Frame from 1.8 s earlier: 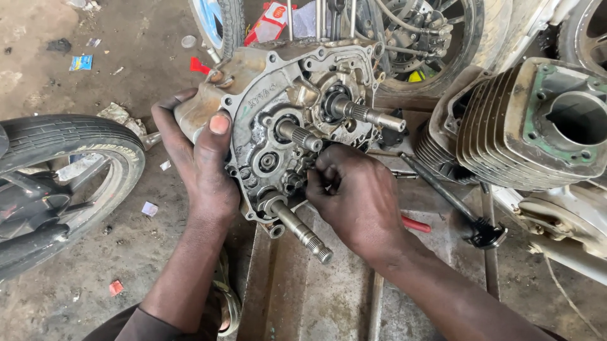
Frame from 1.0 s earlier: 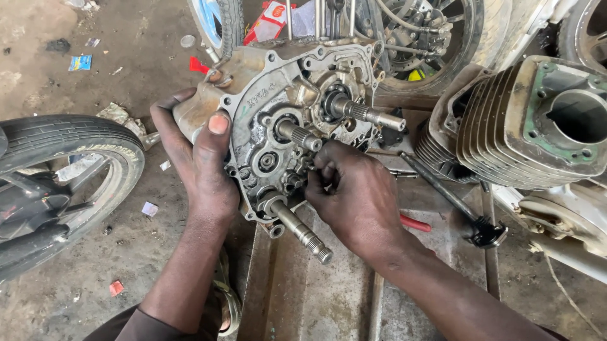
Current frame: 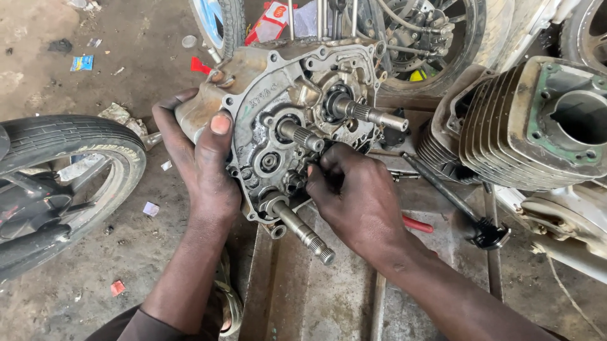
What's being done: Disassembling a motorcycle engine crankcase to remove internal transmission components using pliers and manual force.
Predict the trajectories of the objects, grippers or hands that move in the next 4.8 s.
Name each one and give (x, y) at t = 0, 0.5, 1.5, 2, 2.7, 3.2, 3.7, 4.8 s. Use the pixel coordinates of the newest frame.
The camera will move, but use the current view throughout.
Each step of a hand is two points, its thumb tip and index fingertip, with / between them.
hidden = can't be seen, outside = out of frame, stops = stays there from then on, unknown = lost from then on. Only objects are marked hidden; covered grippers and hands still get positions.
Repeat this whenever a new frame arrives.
right hand: (313, 171)/(316, 178) (311, 172)/(320, 174) (316, 183)/(317, 174) (319, 186)/(313, 175) (312, 173)/(320, 176) (310, 179)/(316, 164) (312, 168)/(320, 175) (309, 184)/(312, 162)

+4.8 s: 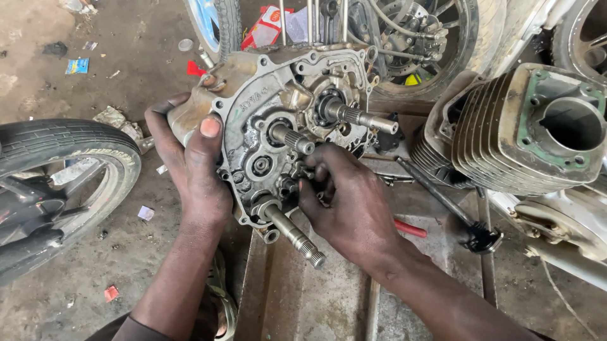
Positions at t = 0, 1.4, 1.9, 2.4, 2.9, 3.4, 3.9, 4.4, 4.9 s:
right hand: (304, 188)/(307, 166) (322, 173)/(325, 175) (303, 188)/(330, 157) (329, 164)/(343, 170) (324, 178)/(321, 165) (312, 190)/(316, 151) (313, 181)/(301, 152) (313, 179)/(299, 156) (318, 186)/(305, 163)

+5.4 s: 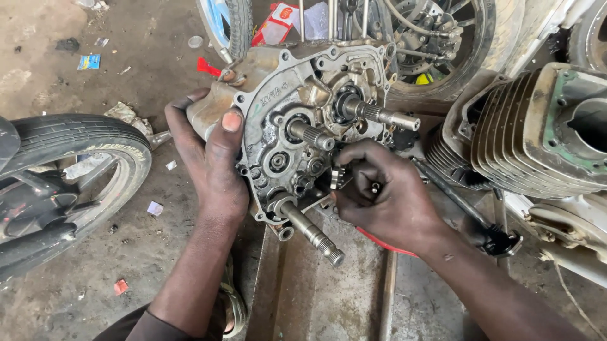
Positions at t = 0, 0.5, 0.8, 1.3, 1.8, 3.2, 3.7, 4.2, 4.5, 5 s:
star-shaped metal shift cam: (338, 178) (382, 190) (375, 183) (369, 175) (378, 181) (401, 165) stops
right hand: (339, 205)/(335, 166) (395, 192)/(375, 172) (386, 206)/(363, 169) (377, 193)/(378, 163) (382, 186)/(382, 171) (413, 167)/(408, 161) (414, 180)/(395, 180) (348, 175)/(339, 170) (323, 177)/(322, 162) (330, 168)/(322, 172)

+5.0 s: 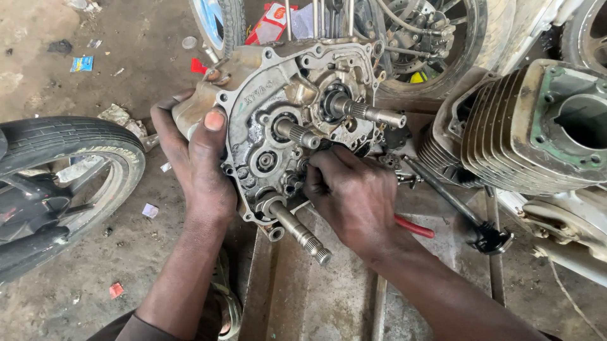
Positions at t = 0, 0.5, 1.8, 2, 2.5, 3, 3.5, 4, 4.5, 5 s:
right hand: (321, 167)/(313, 171) (326, 168)/(308, 160) (419, 189)/(401, 172) (454, 201)/(402, 157) (405, 171)/(392, 175) (429, 178)/(385, 151) (425, 179)/(381, 152) (433, 184)/(385, 142) (419, 176)/(383, 164) (392, 163)/(395, 170)

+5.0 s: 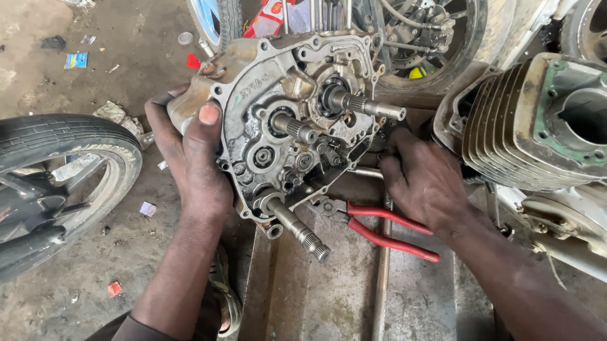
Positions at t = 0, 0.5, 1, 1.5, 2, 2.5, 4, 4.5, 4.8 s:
right hand: (390, 159)/(394, 167) (369, 154)/(366, 162) (366, 141)/(359, 149) (385, 151)/(378, 150) (407, 166)/(388, 149) (399, 173)/(389, 166) (399, 169)/(391, 165) (398, 171)/(392, 171) (411, 188)/(392, 159)

